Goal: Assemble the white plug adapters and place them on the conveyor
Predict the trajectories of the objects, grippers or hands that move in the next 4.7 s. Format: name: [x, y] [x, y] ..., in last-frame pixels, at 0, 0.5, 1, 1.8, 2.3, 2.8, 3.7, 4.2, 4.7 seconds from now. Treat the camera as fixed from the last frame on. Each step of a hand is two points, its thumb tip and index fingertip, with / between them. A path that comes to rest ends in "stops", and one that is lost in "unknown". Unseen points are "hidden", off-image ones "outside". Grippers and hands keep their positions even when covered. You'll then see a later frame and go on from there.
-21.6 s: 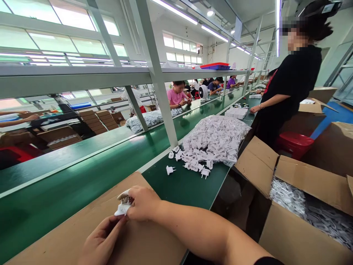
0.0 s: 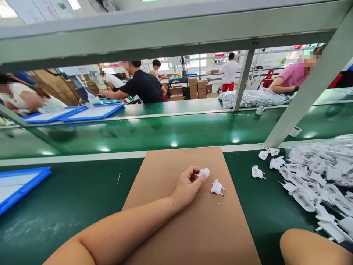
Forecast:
white two-pin plug cap: [204, 173] [198, 169] [194, 167] [237, 173] [224, 177] [226, 171] [231, 174] [227, 184] [225, 185]
white two-pin plug cap: [217, 188] [217, 188] [217, 188] [217, 188] [217, 187] [207, 176] [205, 176] stops
left hand: [207, 174]/[204, 173] [200, 170]/[200, 168] [194, 167]/[190, 164] [201, 180]/[199, 170] [219, 199]/[224, 178] [214, 187]/[205, 174] [210, 186]/[207, 171] [212, 187]/[206, 172] [209, 144]/[207, 137]

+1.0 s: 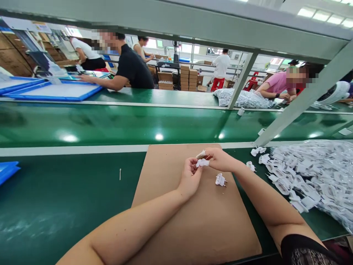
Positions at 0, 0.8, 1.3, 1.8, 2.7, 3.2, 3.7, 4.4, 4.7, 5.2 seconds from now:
white two-pin plug cap: [202, 163] [239, 168] [227, 171] [228, 166] [231, 168] [229, 177] [228, 177] [240, 166] [239, 174] [228, 190]
white two-pin plug cap: [221, 180] [221, 180] [221, 179] [211, 170] [209, 170] stops
white adapter housing: [261, 132] [261, 132] [261, 132] [261, 132] [261, 132] [261, 132] [261, 132] [227, 168] [230, 193] [223, 191]
left hand: [204, 163]/[198, 160] [208, 173]/[206, 165] [225, 190]/[229, 172] [220, 180]/[210, 168] [215, 179]/[212, 166] [217, 179]/[211, 166] [212, 141]/[210, 134] [222, 170]/[223, 158] [228, 199]/[228, 181] [231, 197]/[227, 192]
right hand: [201, 163]/[197, 162] [240, 170]/[233, 164] [231, 174]/[225, 166] [232, 171]/[230, 163] [230, 173]/[230, 162] [227, 179]/[226, 178] [226, 179]/[225, 179] [244, 167]/[236, 162] [239, 176]/[234, 169] [231, 190]/[224, 188]

